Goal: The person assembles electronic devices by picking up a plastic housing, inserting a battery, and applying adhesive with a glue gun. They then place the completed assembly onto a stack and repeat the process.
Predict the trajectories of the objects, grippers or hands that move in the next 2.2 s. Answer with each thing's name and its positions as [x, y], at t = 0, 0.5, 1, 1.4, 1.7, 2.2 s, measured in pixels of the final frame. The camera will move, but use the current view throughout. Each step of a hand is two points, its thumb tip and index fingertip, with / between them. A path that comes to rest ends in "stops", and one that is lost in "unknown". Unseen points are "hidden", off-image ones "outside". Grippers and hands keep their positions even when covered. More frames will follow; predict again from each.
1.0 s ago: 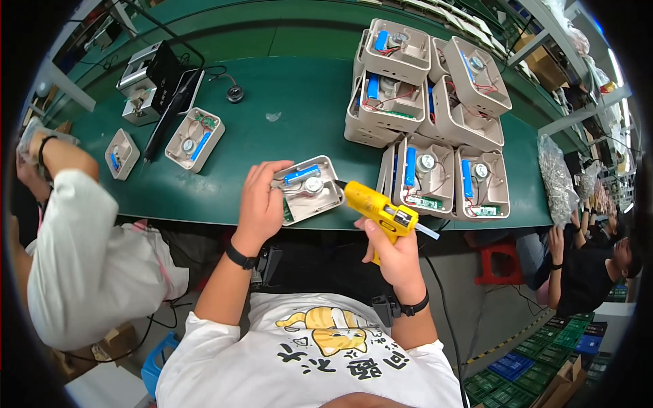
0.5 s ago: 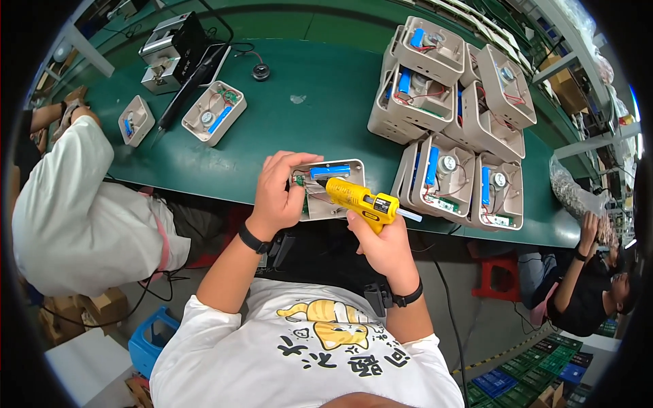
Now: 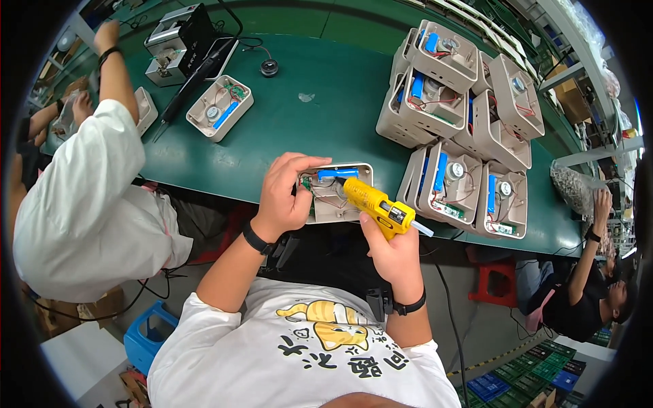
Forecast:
beige plastic housing with blue battery: [335, 193] [328, 183] [323, 153] [456, 181] [458, 183] [462, 182]
yellow hot glue gun: [381, 209] [387, 221] [436, 271] [458, 298] [457, 294] [458, 287]
left hand: [300, 185]/[322, 162] [290, 178]/[306, 149] [328, 182]/[298, 121] [434, 210]/[455, 144] [436, 220]/[452, 163] [430, 215]/[448, 169]
right hand: [361, 217]/[362, 207] [367, 231]/[366, 224] [420, 275]/[417, 264] [443, 306]/[439, 289] [443, 303]/[437, 289] [442, 299]/[436, 286]

